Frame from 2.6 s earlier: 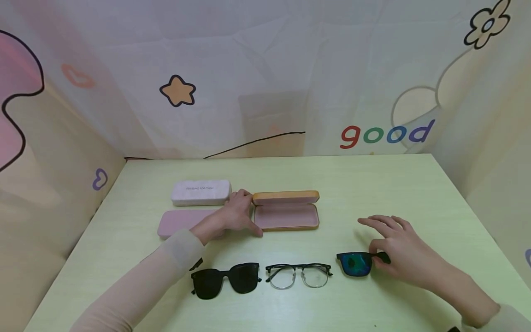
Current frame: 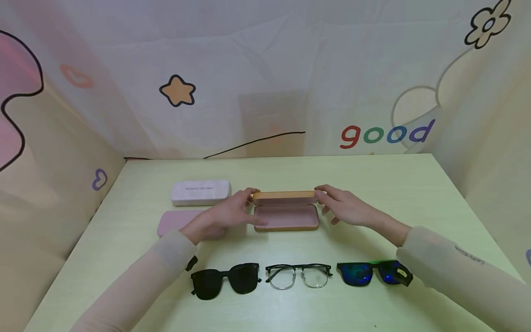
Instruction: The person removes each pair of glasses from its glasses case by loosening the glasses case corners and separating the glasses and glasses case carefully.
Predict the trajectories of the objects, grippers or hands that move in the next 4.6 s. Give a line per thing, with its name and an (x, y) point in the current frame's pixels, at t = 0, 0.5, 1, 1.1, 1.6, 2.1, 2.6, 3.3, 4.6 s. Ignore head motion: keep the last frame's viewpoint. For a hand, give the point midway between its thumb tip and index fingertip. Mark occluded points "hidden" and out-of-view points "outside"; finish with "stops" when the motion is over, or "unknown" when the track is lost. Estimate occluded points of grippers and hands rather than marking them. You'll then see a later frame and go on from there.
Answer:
orange glasses case: (286, 212) (287, 212) (286, 212) (286, 212) (286, 213) (287, 213) (287, 215) (286, 213) (271, 194)
left hand: (267, 203) (267, 194) (267, 196) (267, 196) (267, 199) (267, 203) (267, 211) (270, 209) (257, 189)
right hand: (314, 191) (312, 194) (310, 194) (310, 194) (311, 198) (311, 203) (311, 211) (310, 210) (298, 194)

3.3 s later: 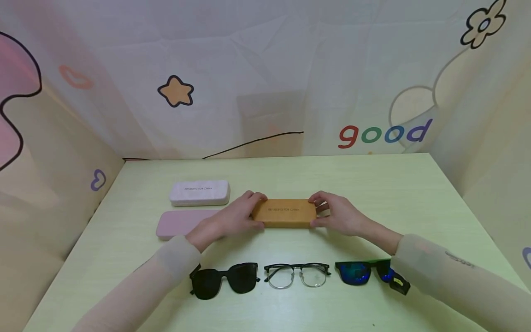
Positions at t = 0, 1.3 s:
orange glasses case: (285, 213) (270, 193)
left hand: (269, 209) (255, 189)
right hand: (309, 209) (296, 194)

